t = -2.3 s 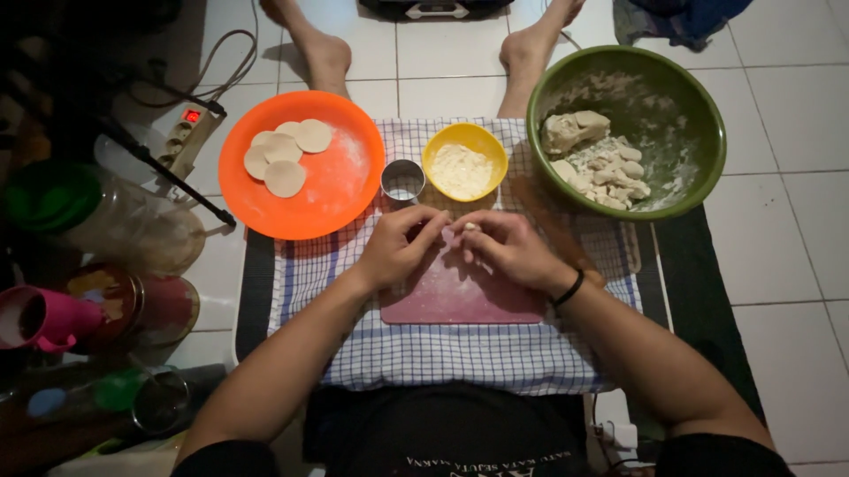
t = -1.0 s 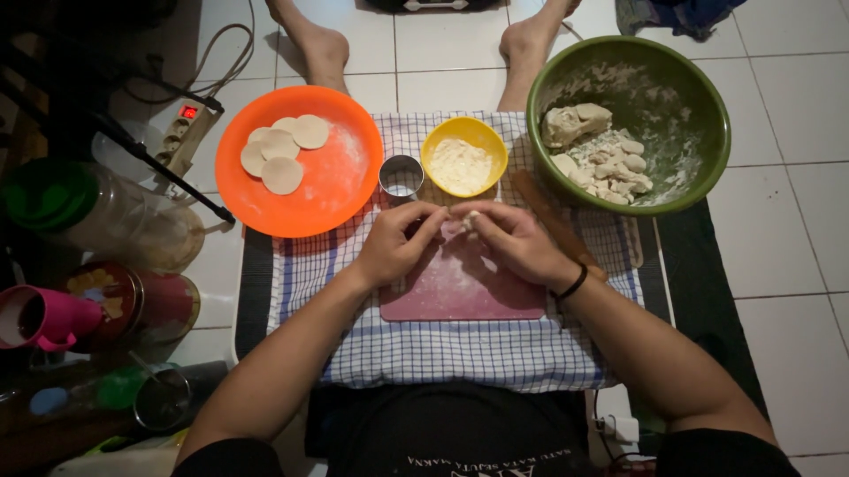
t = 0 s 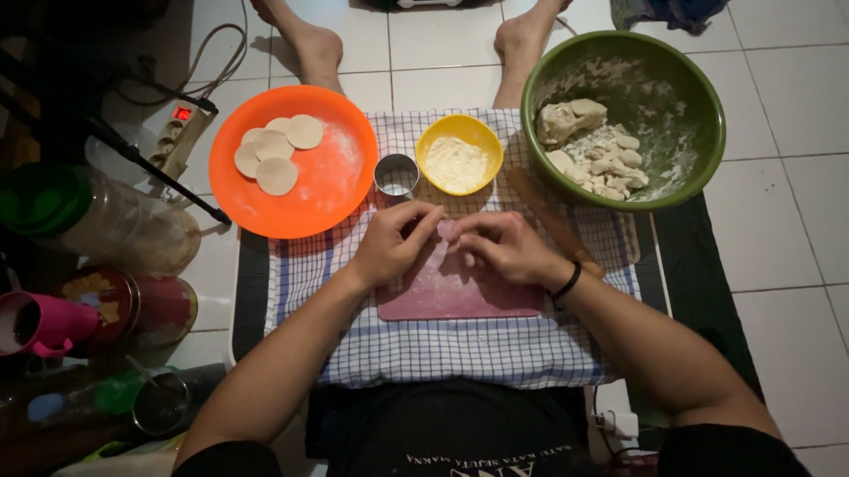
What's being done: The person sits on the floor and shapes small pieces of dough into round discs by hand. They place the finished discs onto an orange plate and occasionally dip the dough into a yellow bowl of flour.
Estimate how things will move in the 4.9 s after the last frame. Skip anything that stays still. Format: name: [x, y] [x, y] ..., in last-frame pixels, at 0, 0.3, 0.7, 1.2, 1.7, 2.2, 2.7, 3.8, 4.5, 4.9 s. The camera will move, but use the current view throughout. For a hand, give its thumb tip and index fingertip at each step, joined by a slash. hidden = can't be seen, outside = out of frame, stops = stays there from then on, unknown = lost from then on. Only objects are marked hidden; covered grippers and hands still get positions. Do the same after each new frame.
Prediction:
small piece of dough: [455, 230] [452, 230] [460, 234] [466, 226] [465, 228] [471, 220] [465, 226] [464, 219] [463, 228] [457, 224]
right hand: [457, 237]/[446, 235] [455, 240]/[430, 217] [456, 253]/[444, 224] [459, 228]/[444, 222] [455, 238]/[440, 220] [465, 220]/[448, 216] [461, 224]/[450, 212] [454, 245]/[445, 205] [464, 217]/[451, 217] [461, 221]/[446, 213]

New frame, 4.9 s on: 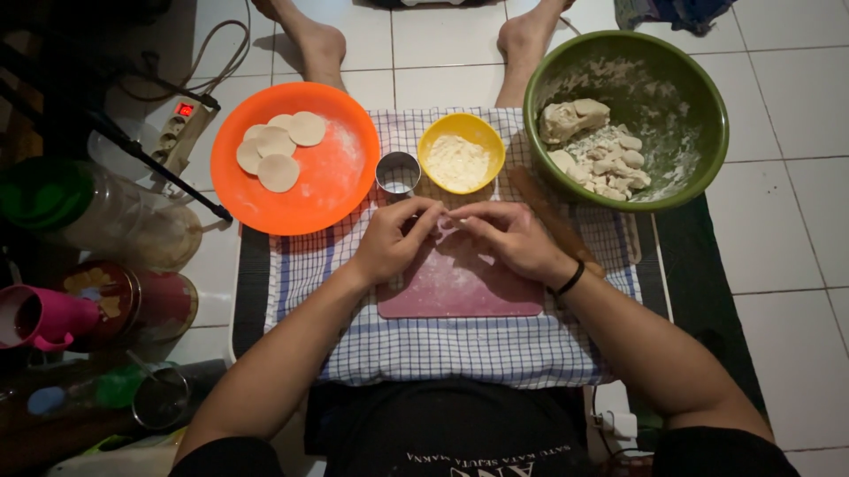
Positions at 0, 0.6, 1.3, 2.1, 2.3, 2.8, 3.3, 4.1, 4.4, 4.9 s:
right hand: [463, 220]/[448, 211] [460, 226]/[449, 217] [455, 243]/[451, 210] [464, 218]/[442, 210] [452, 235]/[439, 212] [454, 238]/[445, 220] [458, 224]/[443, 210] [458, 229]/[446, 229] [451, 236]/[438, 212] [460, 226]/[444, 192]

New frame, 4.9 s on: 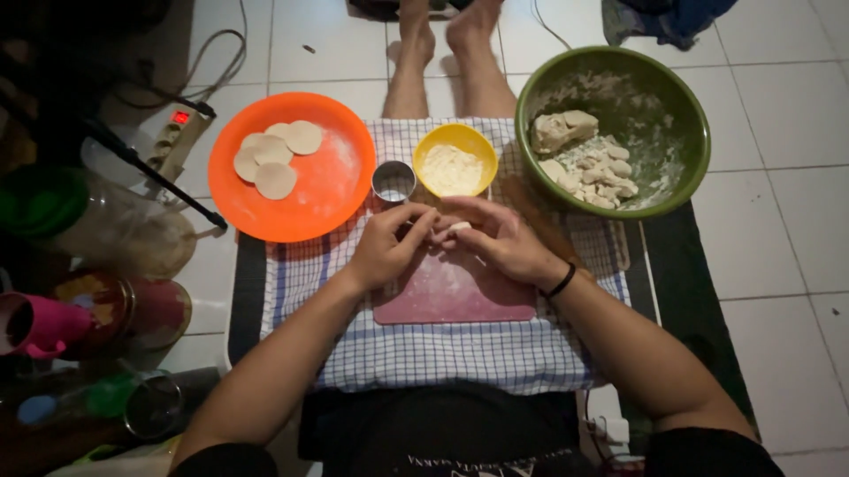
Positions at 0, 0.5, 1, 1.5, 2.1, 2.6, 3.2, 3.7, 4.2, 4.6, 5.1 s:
small piece of dough: [459, 228] [462, 234] [452, 234] [447, 241] [448, 250] [455, 244] [452, 245] [449, 246] [446, 250] [449, 248] [457, 242]
right hand: [455, 231]/[439, 197] [448, 241]/[437, 237] [457, 229]/[434, 226] [447, 242]/[432, 224] [448, 243]/[431, 241] [444, 270]/[436, 242] [450, 246]/[436, 246] [441, 261]/[431, 247] [442, 262]/[431, 238] [443, 264]/[430, 240] [452, 243]/[440, 246]

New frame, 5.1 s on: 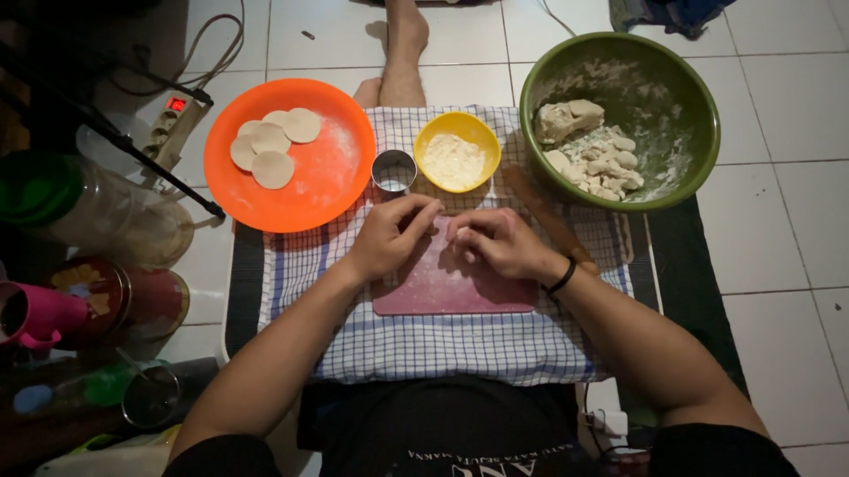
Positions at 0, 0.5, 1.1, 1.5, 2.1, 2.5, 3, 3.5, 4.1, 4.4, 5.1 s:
right hand: [456, 234]/[444, 237] [455, 211]/[428, 208] [457, 223]/[437, 222] [453, 234]/[436, 215] [452, 237]/[443, 233] [449, 230]/[439, 224] [450, 241]/[436, 217] [452, 246]/[438, 231] [449, 249]/[434, 232] [447, 237]/[437, 238] [448, 236]/[441, 252]

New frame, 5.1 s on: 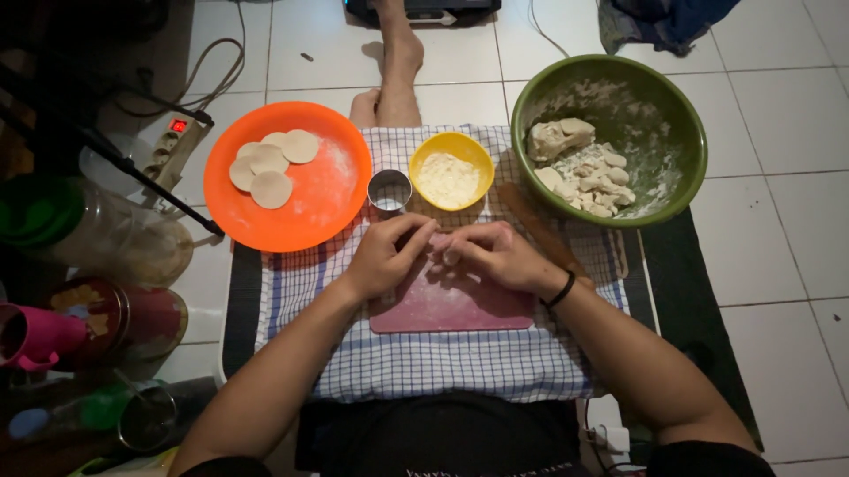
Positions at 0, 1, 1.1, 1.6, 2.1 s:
right hand: [444, 251]/[438, 267] [452, 246]/[436, 240] [450, 235]/[432, 242] [444, 249]/[429, 236] [448, 245]/[432, 231]

